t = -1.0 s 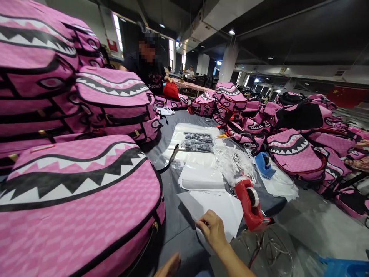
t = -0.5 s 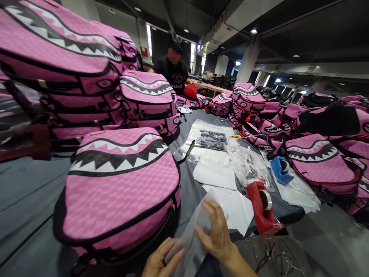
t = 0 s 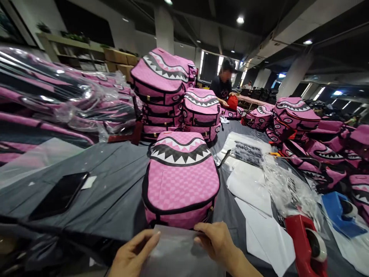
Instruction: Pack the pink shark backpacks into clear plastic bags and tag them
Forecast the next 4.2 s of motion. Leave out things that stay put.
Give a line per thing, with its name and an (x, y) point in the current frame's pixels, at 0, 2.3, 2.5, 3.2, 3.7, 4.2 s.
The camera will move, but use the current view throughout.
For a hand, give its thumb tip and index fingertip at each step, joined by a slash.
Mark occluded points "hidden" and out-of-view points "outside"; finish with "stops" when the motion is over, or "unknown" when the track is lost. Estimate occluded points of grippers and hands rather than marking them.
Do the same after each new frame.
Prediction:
pink shark backpack: (181, 178) (182, 186) (181, 187) (180, 178) (179, 172) (175, 174)
white tissue sheet: (176, 252) (190, 242) (189, 245) (176, 234) (182, 202) (178, 199)
left hand: (160, 235)/(158, 240) (175, 246)/(177, 244) (176, 248)/(176, 247) (164, 235)/(168, 225) (171, 200)/(169, 197) (149, 201)/(164, 196)
right hand: (196, 241)/(193, 232) (203, 242)/(210, 232) (205, 236)/(208, 236) (197, 227)/(202, 214) (195, 202)/(203, 188) (193, 198)/(195, 191)

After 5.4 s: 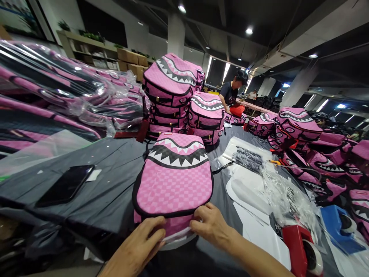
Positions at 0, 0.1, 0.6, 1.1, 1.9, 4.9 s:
white tissue sheet: (178, 237) (179, 237) (178, 238) (175, 242) (186, 238) hidden
left hand: (161, 238)/(167, 233) (161, 238)/(169, 238) (165, 233)/(169, 240) (156, 253)/(163, 257) (180, 245)/(172, 254) unknown
right hand: (188, 223)/(193, 226) (190, 224)/(192, 228) (190, 225)/(192, 227) (195, 226)/(197, 230) (199, 215)/(198, 224) (222, 257)/(215, 262)

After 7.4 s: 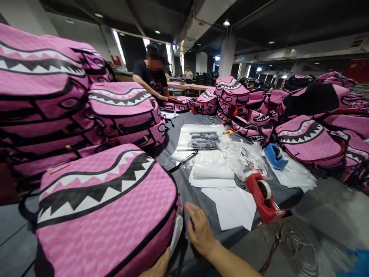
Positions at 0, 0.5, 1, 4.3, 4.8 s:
pink shark backpack: hidden (108, 221) (107, 221) (81, 241) (81, 241)
white tissue sheet: hidden (176, 239) (176, 235) outside outside
right hand: (188, 221)/(183, 207) (179, 215)/(179, 218) (181, 210)/(183, 214) outside/(170, 263) outside

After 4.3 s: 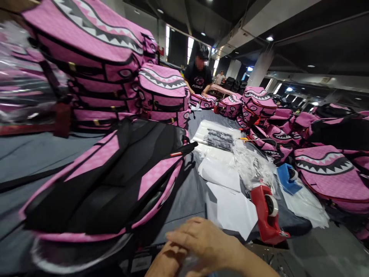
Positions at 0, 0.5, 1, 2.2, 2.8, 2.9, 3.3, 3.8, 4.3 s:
white tissue sheet: (190, 267) (189, 265) (170, 261) (136, 245) (126, 249) (121, 256) (121, 254) (130, 249) (133, 263)
black hang tag: hidden (139, 254) outside (148, 270) (145, 264) (140, 270) (139, 271) (136, 274) outside
left hand: (187, 257)/(194, 245) (140, 253)/(138, 238) (122, 250)/(131, 257) unknown
right hand: (176, 273)/(171, 236) (183, 258)/(187, 268) (191, 244)/(183, 243) (136, 236)/(135, 230) (127, 233)/(134, 240) (121, 240)/(129, 247) (131, 248)/(125, 255) (138, 231)/(136, 237) (135, 236)/(134, 243)

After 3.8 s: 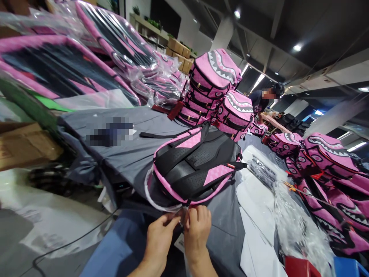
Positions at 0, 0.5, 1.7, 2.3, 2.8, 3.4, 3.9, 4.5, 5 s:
white tissue sheet: (182, 219) (182, 232) hidden hidden hidden (188, 246) (185, 245) (189, 240) hidden
black hang tag: (179, 243) (180, 245) hidden hidden hidden (180, 253) (177, 255) (181, 252) hidden
right hand: (190, 210)/(186, 213) (190, 212)/(185, 217) outside outside (218, 241)/(214, 249) (187, 210)/(188, 213) (190, 218)/(186, 212) (187, 207)/(186, 221) unknown

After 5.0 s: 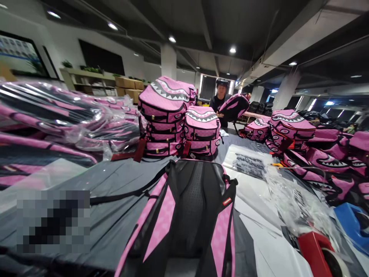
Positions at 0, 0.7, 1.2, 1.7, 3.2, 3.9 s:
pink shark backpack: (175, 199) (183, 195) (187, 195) (194, 193) (189, 191) (188, 214)

